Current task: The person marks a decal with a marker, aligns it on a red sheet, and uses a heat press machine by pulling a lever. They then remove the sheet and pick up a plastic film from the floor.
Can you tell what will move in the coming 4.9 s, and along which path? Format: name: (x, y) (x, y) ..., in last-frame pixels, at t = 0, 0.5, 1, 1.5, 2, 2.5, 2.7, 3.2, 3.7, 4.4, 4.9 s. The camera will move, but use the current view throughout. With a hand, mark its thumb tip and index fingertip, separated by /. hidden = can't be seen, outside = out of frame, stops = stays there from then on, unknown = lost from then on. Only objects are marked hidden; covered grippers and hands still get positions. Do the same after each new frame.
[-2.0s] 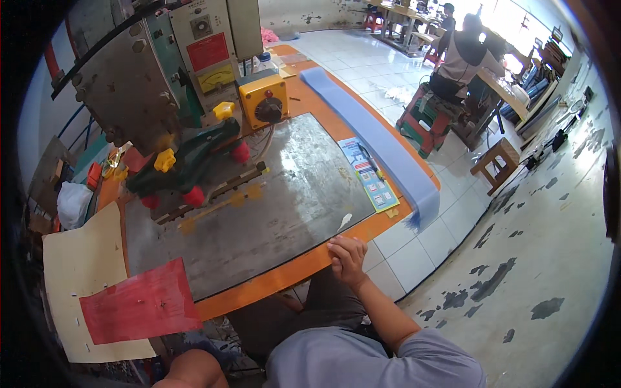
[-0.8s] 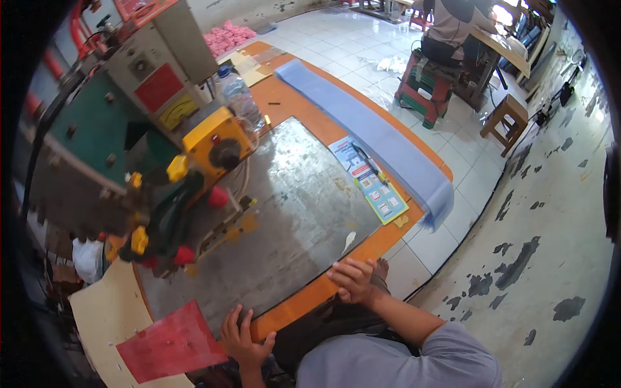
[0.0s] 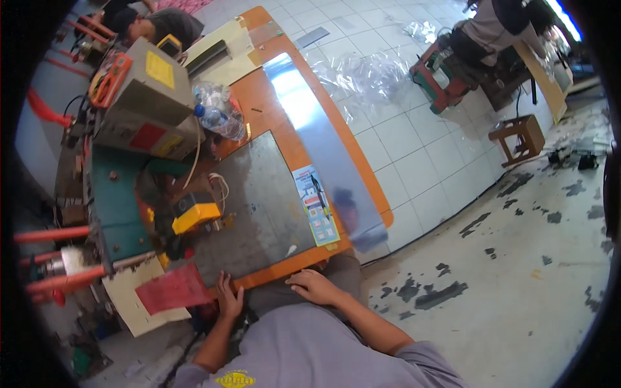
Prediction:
left hand: (242, 287)/(227, 274) (247, 284)/(230, 272) (250, 289)/(233, 277) (290, 293)/(270, 299) (404, 260)/(397, 263) (337, 101)/(338, 106) (310, 49)/(310, 54) (352, 21)/(354, 25) outside outside outside
right hand: (294, 286)/(290, 278) (387, 270)/(384, 278) (435, 254)/(430, 259) (457, 195)/(455, 200) (450, 158)/(449, 162) (456, 89)/(454, 95) (446, 60)/(444, 65) outside/(395, 1) outside outside outside

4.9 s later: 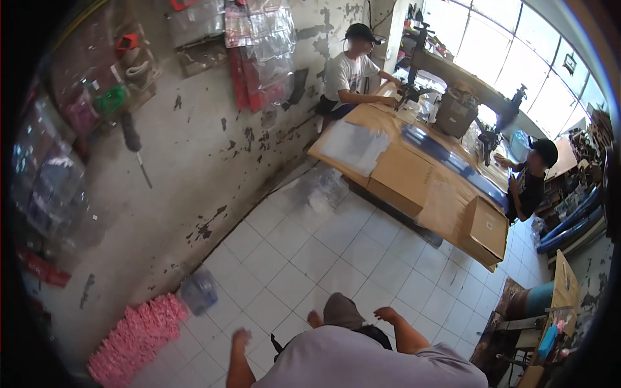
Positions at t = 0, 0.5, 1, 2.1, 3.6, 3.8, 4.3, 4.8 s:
clear plastic film sheet: (323, 190) (323, 190) (323, 190) (323, 190) (323, 206) (322, 208) (322, 213) (319, 217)
left hand: (247, 324)/(248, 325) (267, 251)/(268, 255) (265, 199)/(262, 203) (319, 193)/(323, 184) (315, 206)/(320, 199) (316, 207)/(321, 201) (318, 209)/(319, 208) (315, 213)/(319, 210)
right hand: (373, 308)/(371, 310) (360, 267)/(363, 272) (303, 222)/(303, 225) (314, 227)/(314, 228) (315, 216)/(317, 217) (316, 220)/(319, 222) (318, 220)/(320, 222) (320, 224)/(322, 225)

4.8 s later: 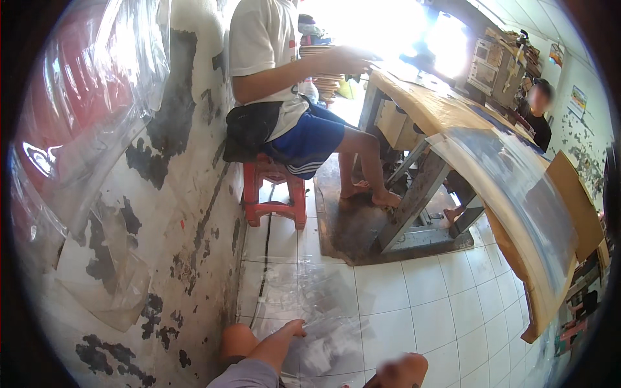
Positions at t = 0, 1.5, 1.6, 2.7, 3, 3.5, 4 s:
clear plastic film sheet: (325, 338) (331, 353) (330, 353) (325, 342) (330, 344) (335, 345) (330, 340)
left hand: (306, 334)/(303, 323) (310, 353)/(305, 346) (309, 354)/(304, 347) (303, 333)/(304, 323) (303, 333)/(302, 325) (309, 330)/(310, 322) (311, 331)/(313, 320)
right hand: (385, 367)/(387, 365) (380, 366)/(381, 363) (379, 365)/(380, 363) (375, 357)/(378, 355) (374, 358)/(376, 356) (374, 359)/(377, 356) (372, 349)/(374, 348)

